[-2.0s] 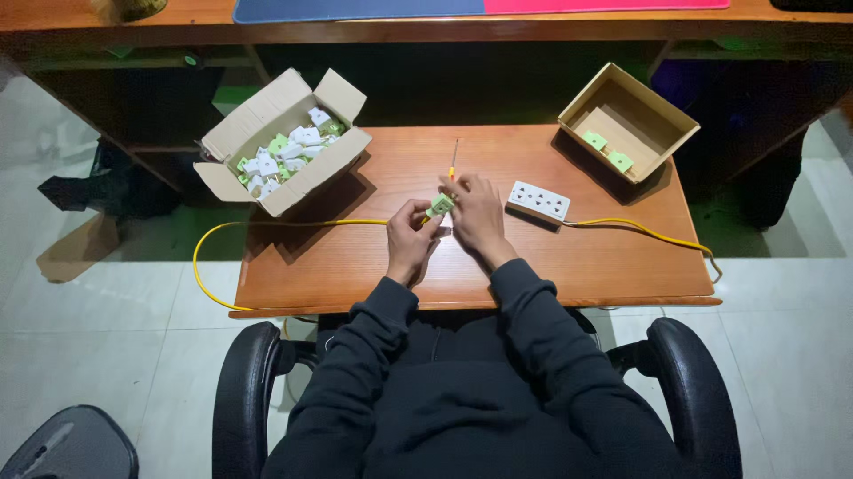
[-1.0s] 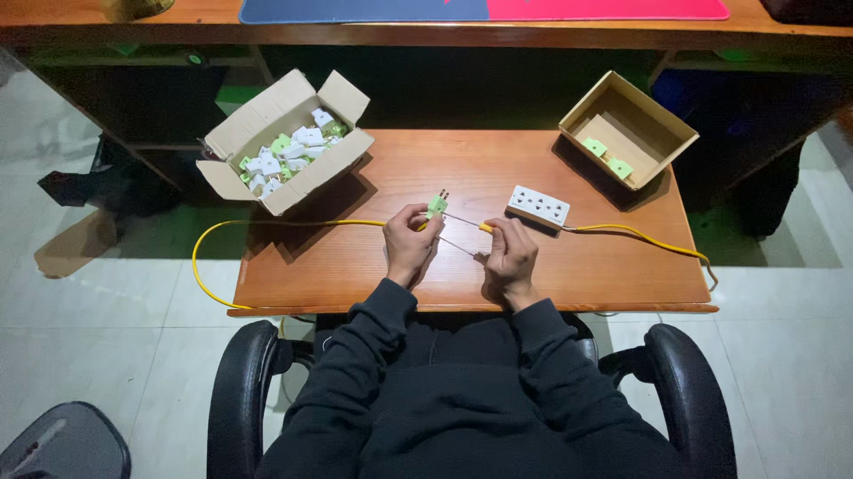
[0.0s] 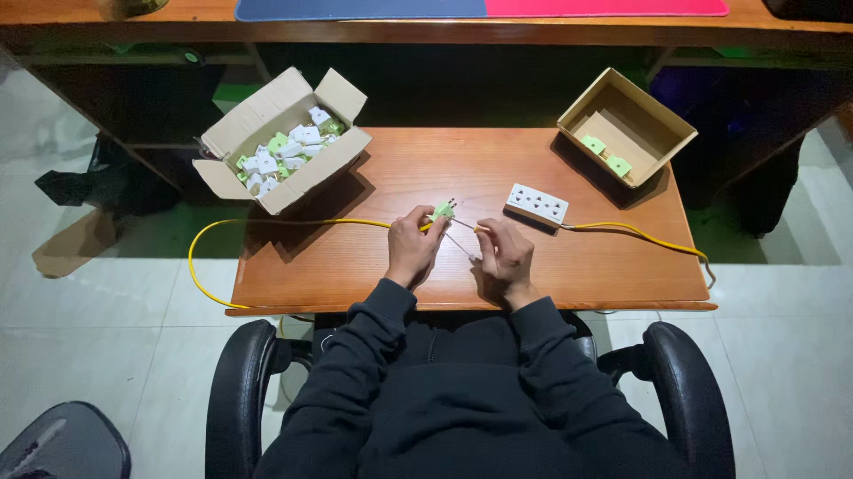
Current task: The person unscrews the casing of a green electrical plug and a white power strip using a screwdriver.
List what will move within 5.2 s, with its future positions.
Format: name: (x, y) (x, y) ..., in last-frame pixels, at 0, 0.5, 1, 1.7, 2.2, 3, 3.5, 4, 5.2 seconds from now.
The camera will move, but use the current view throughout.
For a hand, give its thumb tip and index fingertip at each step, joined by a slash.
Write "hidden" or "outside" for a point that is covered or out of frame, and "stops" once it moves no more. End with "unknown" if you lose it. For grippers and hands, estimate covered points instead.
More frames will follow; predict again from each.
yellow-handled screwdriver: (478, 230) (478, 230) (475, 233) (482, 227) (482, 231) (482, 232) (484, 233) (480, 232) (469, 208)
right hand: (477, 230)/(477, 222) (479, 232)/(479, 223) (475, 239)/(473, 234) (482, 228)/(482, 218) (488, 228)/(485, 212) (485, 232)/(481, 211) (480, 234)/(488, 207) (485, 231)/(483, 211) (447, 228)/(444, 208)

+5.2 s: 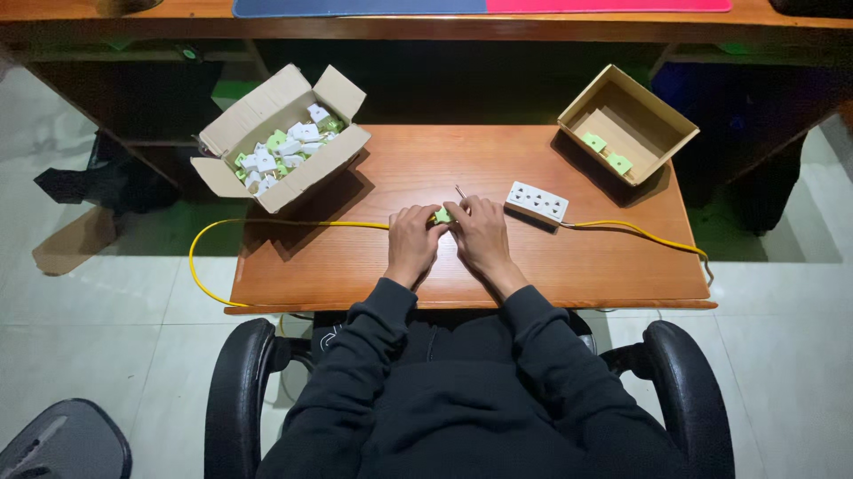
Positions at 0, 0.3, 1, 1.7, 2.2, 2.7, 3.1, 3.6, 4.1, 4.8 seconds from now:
yellow-handled screwdriver: (469, 205) (465, 199) (473, 196) (488, 197) (488, 196) (486, 214) (470, 227) (465, 228) (469, 227) (477, 230)
left hand: (446, 228)/(439, 209) (443, 232)/(438, 216) (436, 227)/(429, 212) (424, 212)/(423, 205) (433, 215)/(432, 210) (429, 217)/(428, 209) (429, 213)/(422, 206) (428, 213)/(427, 203) (426, 212)/(423, 203) (437, 224)/(437, 215)
right hand: (447, 225)/(444, 205) (443, 229)/(441, 212) (454, 225)/(453, 205) (462, 229)/(453, 204) (449, 224)/(444, 202) (484, 224)/(491, 203) (471, 227)/(469, 228) (465, 228)/(463, 228) (470, 227)/(468, 226) (485, 224)/(485, 216)

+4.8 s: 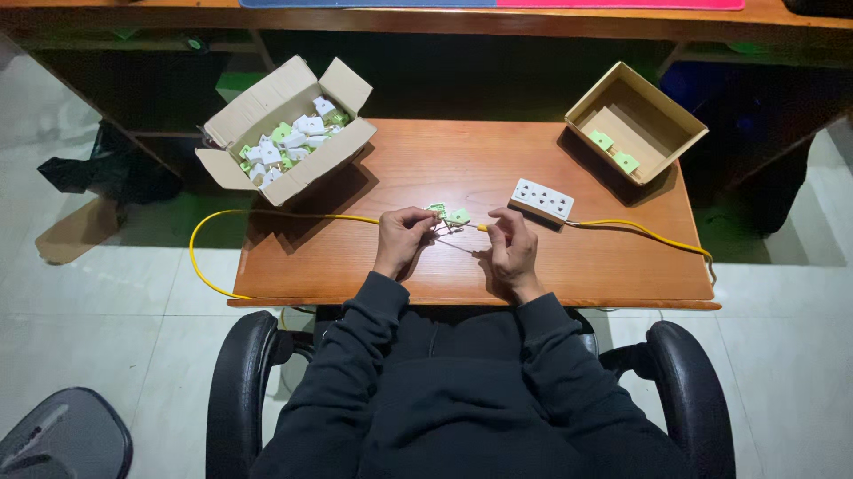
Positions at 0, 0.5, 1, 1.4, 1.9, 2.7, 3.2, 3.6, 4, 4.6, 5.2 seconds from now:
yellow-handled screwdriver: (482, 228) (482, 224) (485, 224) (486, 221) (489, 218) (488, 217) (488, 219) (489, 219) (491, 217) (497, 212) (467, 210)
right hand: (490, 222)/(490, 214) (484, 223)/(484, 215) (495, 215)/(488, 214) (495, 212)/(488, 205) (496, 214)/(494, 196) (491, 219)/(490, 197) (500, 210)/(495, 190) (502, 210)/(498, 191) (492, 216)/(495, 190) (502, 207)/(507, 200) (446, 211)/(450, 210)

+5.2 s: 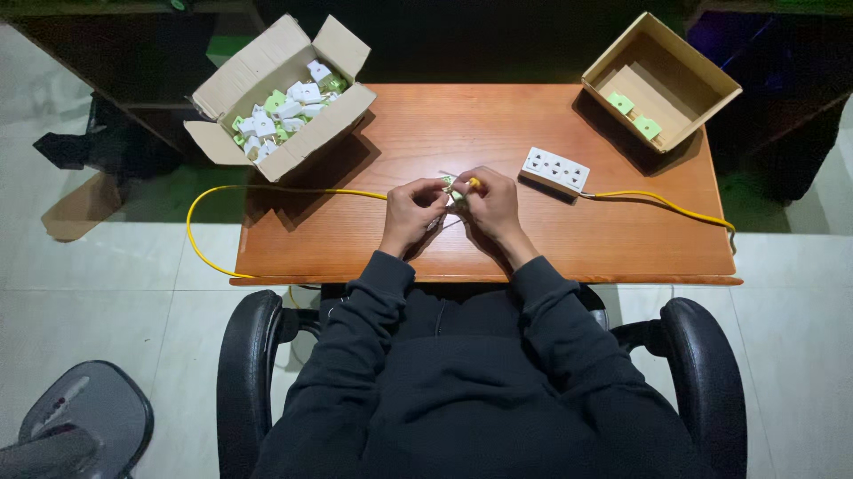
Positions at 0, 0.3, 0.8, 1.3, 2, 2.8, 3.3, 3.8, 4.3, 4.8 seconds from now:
yellow-handled screwdriver: (473, 182) (473, 172) (487, 207) (470, 199) (471, 201) (482, 202) (481, 189) (472, 195) (483, 201) (480, 200)
metal plug pin: (450, 189) (464, 176) stops
left hand: (448, 200)/(449, 183) (445, 199)/(439, 177) (444, 194)/(431, 177) (448, 200)/(445, 172) (447, 202)/(444, 169) (451, 195)/(454, 186) (445, 189)/(442, 182) (434, 179)/(434, 171) stops
right hand: (451, 184)/(456, 183) (471, 176)/(464, 173) (478, 210)/(470, 191) (447, 195)/(452, 193) (447, 194)/(452, 192) (462, 192)/(461, 193) (485, 193)/(477, 189) (474, 198)/(465, 192) (477, 200)/(482, 198) (474, 200)/(478, 198)

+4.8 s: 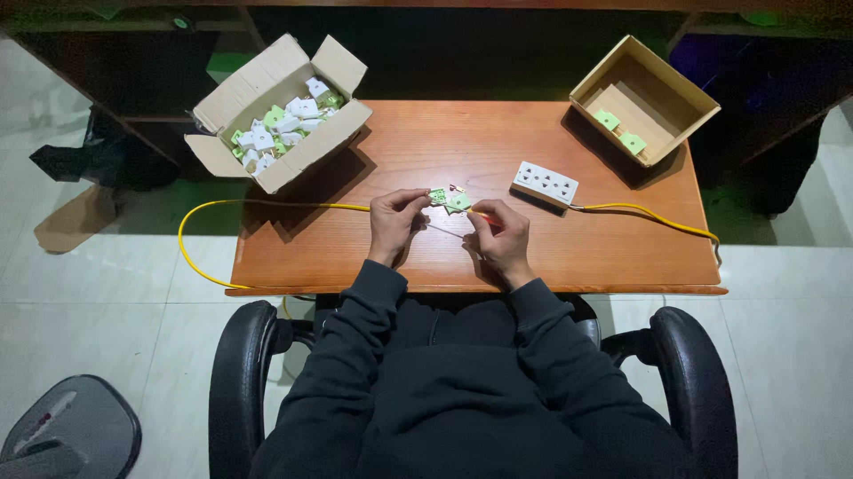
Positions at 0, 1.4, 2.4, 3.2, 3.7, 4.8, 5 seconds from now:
right hand: (467, 212)/(472, 210) (481, 203)/(480, 208) (482, 205)/(477, 196) (481, 206)/(473, 207) (473, 211)/(470, 208) (486, 205)/(480, 193) (479, 204)/(469, 203)

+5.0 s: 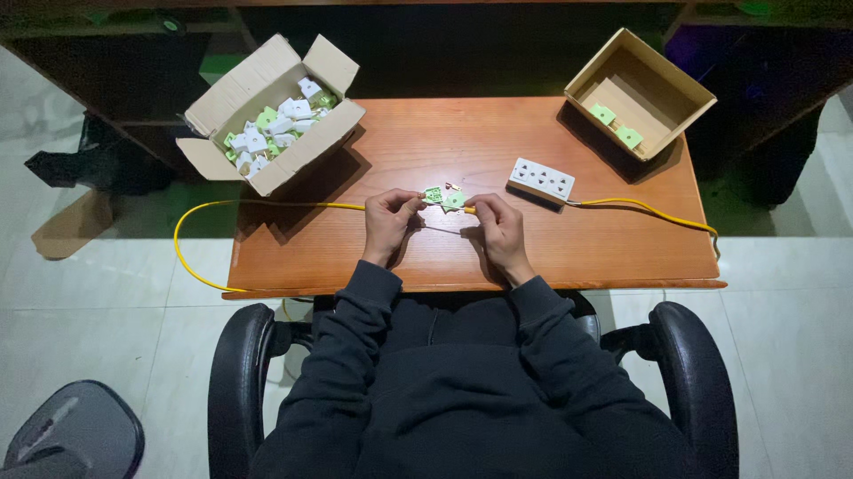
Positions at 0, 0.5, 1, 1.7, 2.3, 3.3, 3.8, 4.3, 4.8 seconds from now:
yellow-handled screwdriver: (469, 210) (471, 207) (469, 209) (467, 210) (470, 205) (476, 201) (474, 205) (475, 204) (497, 217)
left hand: (423, 197)/(422, 193) (419, 195)/(418, 191) (421, 195)/(419, 190) (424, 197)/(422, 193) (420, 196)/(419, 191) (432, 202)/(428, 189) (428, 200)/(422, 187) (429, 202)/(424, 190) (442, 214)/(446, 206)
right hand: (474, 202)/(464, 201) (470, 206)/(467, 201) (466, 210)/(466, 203) (477, 204)/(474, 200) (474, 205)/(469, 202) (487, 194)/(480, 193) (488, 194)/(475, 198) (479, 199)/(472, 193) (517, 180)/(503, 193)

